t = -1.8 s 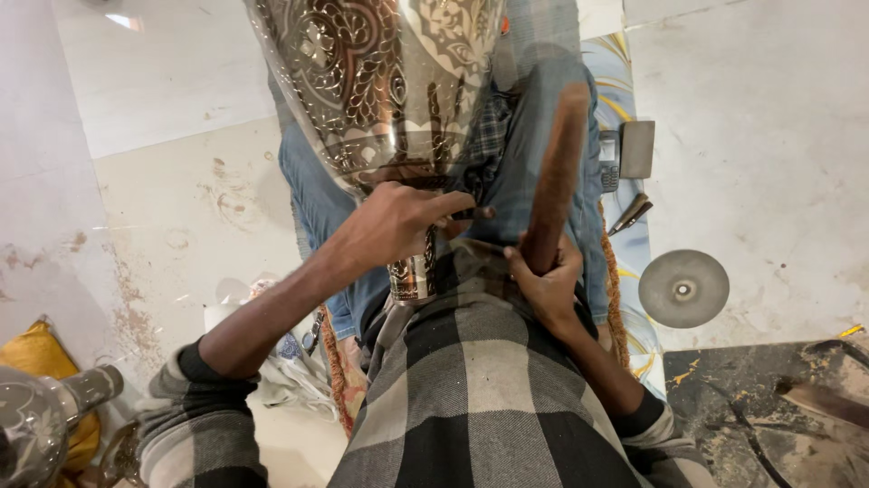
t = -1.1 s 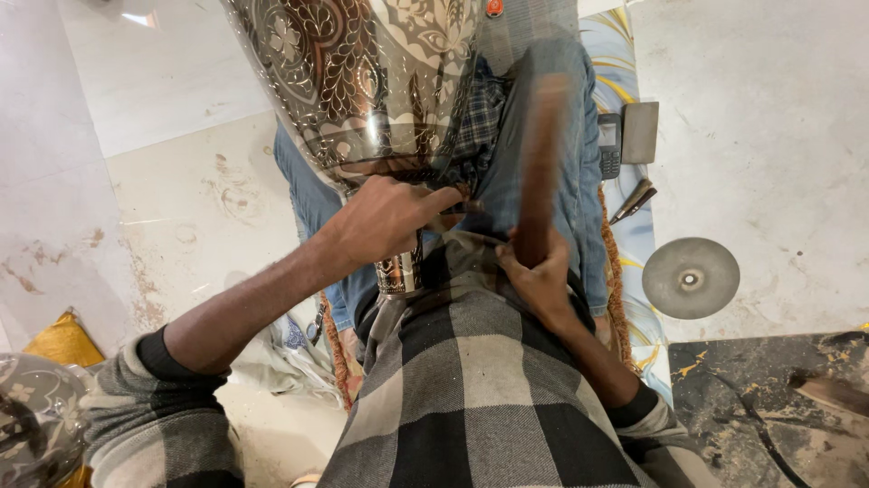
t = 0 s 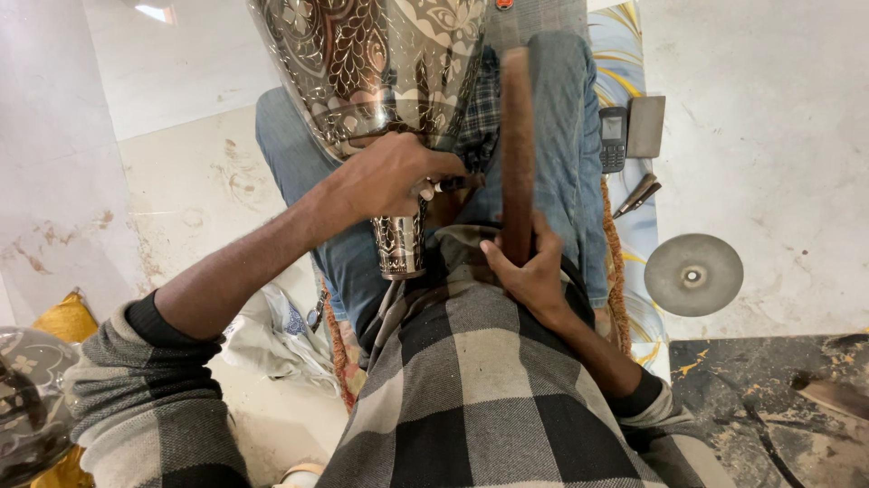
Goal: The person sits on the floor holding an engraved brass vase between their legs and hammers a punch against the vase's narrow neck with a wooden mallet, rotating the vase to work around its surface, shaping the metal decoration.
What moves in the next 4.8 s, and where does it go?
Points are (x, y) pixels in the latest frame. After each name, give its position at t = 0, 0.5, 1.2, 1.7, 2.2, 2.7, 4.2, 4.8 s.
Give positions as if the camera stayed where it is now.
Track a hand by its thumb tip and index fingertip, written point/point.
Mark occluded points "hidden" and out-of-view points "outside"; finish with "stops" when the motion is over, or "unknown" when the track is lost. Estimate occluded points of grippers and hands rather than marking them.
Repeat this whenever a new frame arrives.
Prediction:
engraved brass vase: (377, 84) (382, 98) (354, 64) (327, 28) outside outside hidden outside
wooden mallet stick: (517, 160) (499, 160) (508, 146) (497, 131) (582, 121) (471, 98) (865, 102) outside
small metal punch: (454, 183) (455, 190) (442, 185) (430, 178) (403, 177) (380, 155) hidden outside
left hand: (416, 190)/(464, 167) (418, 186)/(466, 169) (405, 176)/(458, 164) (385, 163)/(443, 160) (355, 151)/(433, 155) (358, 139)/(401, 137) unknown
right hand: (485, 245)/(504, 224) (494, 244)/(508, 220) (489, 239)/(507, 215) (486, 250)/(502, 219) (478, 238)/(507, 214) (464, 235)/(489, 206) (812, 239)/outside (621, 224)/(681, 95)

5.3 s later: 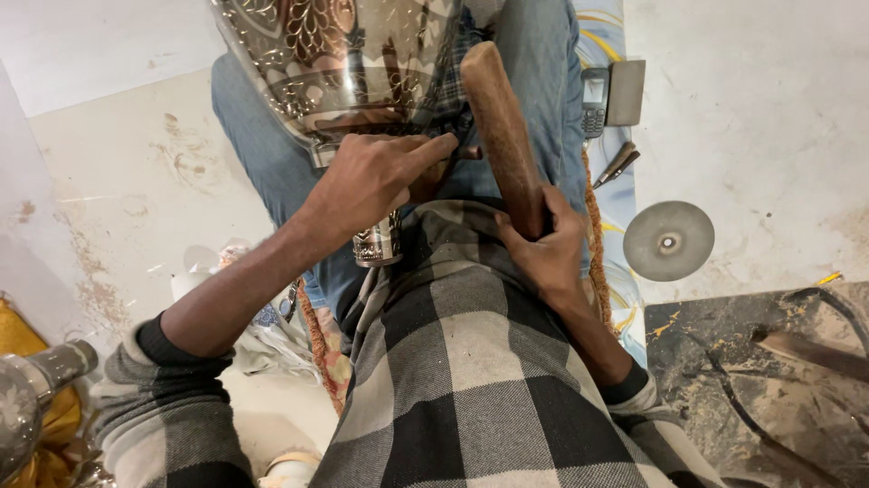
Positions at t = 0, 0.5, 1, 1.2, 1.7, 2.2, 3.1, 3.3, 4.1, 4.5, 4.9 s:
engraved brass vase: (348, 75) (347, 69) (339, 54) (335, 50) (326, 49) (322, 53) (319, 57) (322, 58) (321, 58) (321, 56) (318, 67)
wooden mallet stick: (506, 142) (535, 121) (567, 127) (519, 113) (530, 123) (480, 118) (502, 145) (481, 145) (615, 129) (523, 139) (465, 126)
small metal punch: (456, 153) (452, 152) (451, 136) (441, 130) (456, 154) (431, 143) (448, 164) (418, 161) (429, 152) (437, 160) (390, 158)
left hand: (403, 168)/(448, 135) (400, 161)/(444, 135) (393, 171)/(436, 122) (378, 166)/(433, 105) (397, 162)/(449, 133) (370, 168)/(425, 122) (388, 164)/(441, 144) (372, 161)/(428, 136) (369, 155)/(423, 127) (350, 161)/(422, 139) (363, 158)/(397, 128)
right hand: (500, 217)/(524, 196) (510, 203)/(532, 185) (517, 203)/(540, 181) (512, 215)/(538, 197) (515, 222)/(539, 203) (521, 215)/(544, 185) (518, 225)/(545, 209) (523, 222)/(546, 195) (525, 218)/(549, 204) (524, 227)/(543, 201) (536, 205)/(559, 175)

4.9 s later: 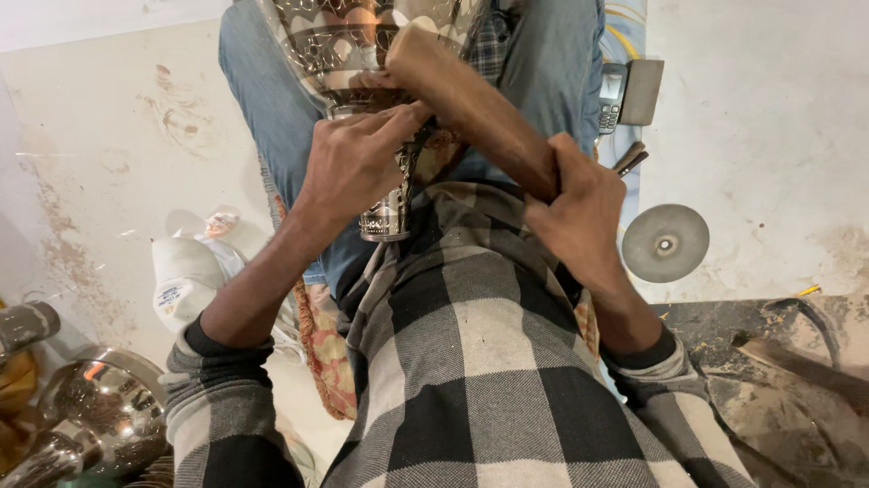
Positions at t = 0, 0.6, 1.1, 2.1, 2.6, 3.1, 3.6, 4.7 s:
engraved brass vase: (373, 57) (377, 54) (363, 69) (377, 53) (378, 44) (376, 41) (376, 19) (378, 16)
wooden mallet stick: (478, 114) (534, 121) (455, 101) (503, 55) (487, 58) (450, 72) (443, 88) (424, 79)
small metal punch: (418, 133) (447, 134) (413, 133) (412, 116) (424, 116) (412, 114) (404, 112) (406, 122)
left hand: (396, 131)/(427, 110) (388, 122)/(438, 117) (389, 123)/(413, 106) (383, 125)/(399, 104) (385, 115)/(418, 102) (384, 127)/(404, 98) (384, 128)/(400, 101) (377, 133)/(397, 113)
right hand: (525, 179)/(544, 157) (507, 190)/(525, 174) (515, 162)/(530, 137) (486, 133)/(493, 114) (475, 138)/(490, 123) (490, 117)/(495, 104) (483, 127)/(489, 111) (462, 123)/(461, 100)

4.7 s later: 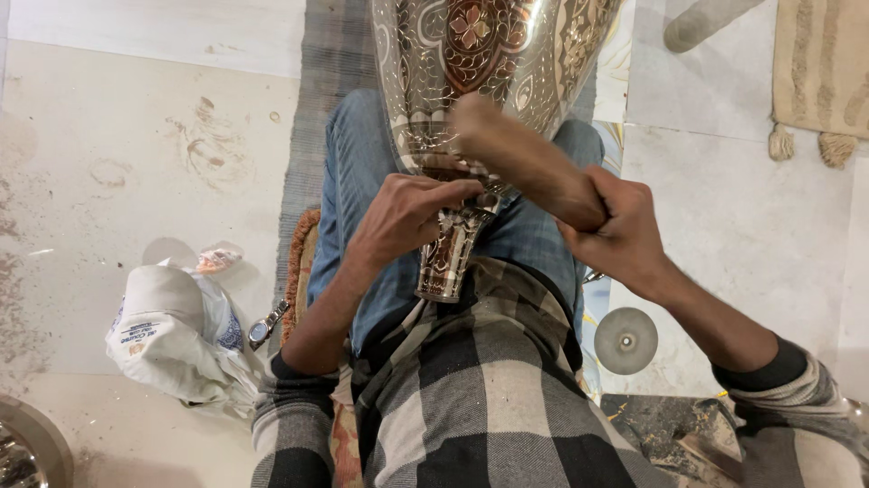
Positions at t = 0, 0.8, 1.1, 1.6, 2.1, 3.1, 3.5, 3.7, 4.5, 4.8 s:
engraved brass vase: (478, 89) (474, 92) (471, 88) (463, 78) (479, 81) (467, 81) (452, 88) (444, 90) (446, 105) (441, 104)
wooden mallet stick: (532, 163) (481, 182) (526, 173) (501, 130) (497, 167) (414, 177) (432, 183) (419, 184) (385, 187) (396, 200)
small metal punch: (472, 201) (470, 200) (470, 199) (439, 190) hidden hidden hidden hidden hidden hidden
left hand: (431, 204)/(469, 189) (436, 197)/(455, 189) (424, 202)/(460, 193) (419, 198)/(435, 183) (426, 197)/(452, 188) (394, 203)/(403, 202) (395, 203)/(397, 209) (394, 199)/(399, 197) (390, 202)/(395, 190) (390, 202)/(387, 196)
right hand: (563, 218)/(574, 194) (559, 217)/(568, 190) (550, 216)/(563, 194) (546, 194)/(550, 170) (547, 203)/(546, 169) (509, 209)/(503, 180) (491, 192)/(488, 173) (479, 203)/(473, 178) (471, 206)/(461, 179) (470, 202)/(459, 175)

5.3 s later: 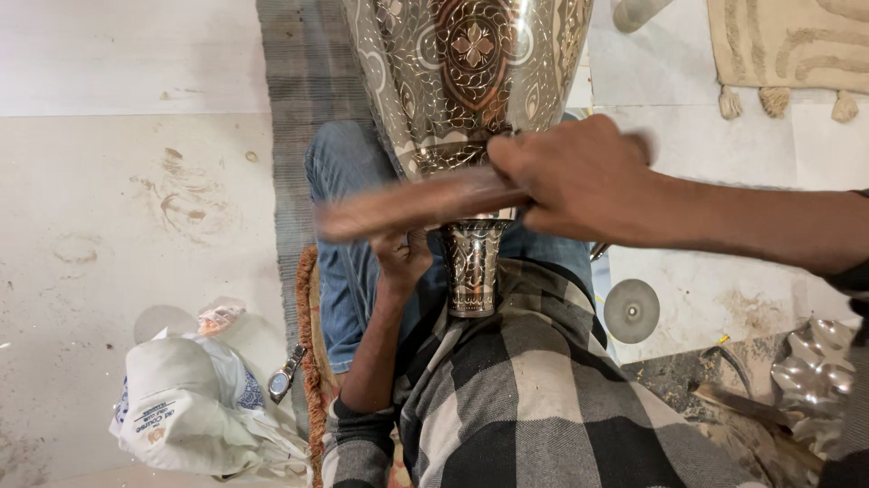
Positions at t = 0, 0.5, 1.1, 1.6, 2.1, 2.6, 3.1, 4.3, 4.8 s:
engraved brass vase: (470, 100) (468, 100) (496, 134) (495, 147) (509, 143) (489, 142) (496, 142) (499, 142) (492, 142)
wooden mallet stick: (455, 195) (472, 201) (589, 213) (568, 235) (574, 239) (604, 241) (577, 242) (582, 255) (663, 240)
small metal punch: hidden hidden (531, 207) (547, 218) (551, 215) (536, 218) (541, 217) (543, 223) (529, 221)
left hand: (426, 213)/(430, 212) (417, 212)/(421, 211) (521, 215)/(541, 187) (507, 224)/(546, 208) (511, 233)/(554, 201) (495, 228)/(531, 207) (501, 229)/(541, 205) (505, 228)/(545, 211) (491, 224)/(529, 208)
right hand: (525, 203)/(514, 176) (535, 207)/(532, 184) (560, 267)/(569, 262) (575, 280)/(585, 272) (595, 280)/(606, 272) (596, 281)/(605, 277) (592, 289)/(599, 279) (605, 294)/(611, 282) (600, 272)/(607, 272)

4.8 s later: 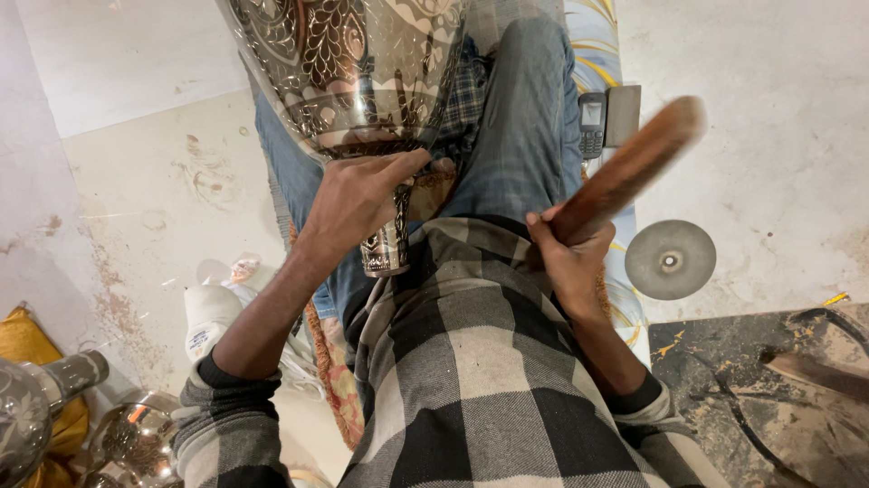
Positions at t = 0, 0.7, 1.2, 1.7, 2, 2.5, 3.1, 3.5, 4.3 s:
wooden mallet stick: (622, 174) (506, 176) (487, 170) (529, 159) (552, 160) (537, 153) (436, 152) (445, 147) (453, 149)
small metal punch: (429, 168) (431, 164) (431, 165) (437, 162) (435, 166) (410, 159) (393, 174) (403, 170) (412, 167)
right hand: (532, 222)/(545, 220) (527, 231)/(539, 215) (509, 218)/(533, 194) (508, 215)/(530, 197) (501, 216)/(519, 203) (497, 220)/(517, 207) (490, 209)/(501, 179) (497, 215)/(508, 185) (497, 217)/(509, 192)

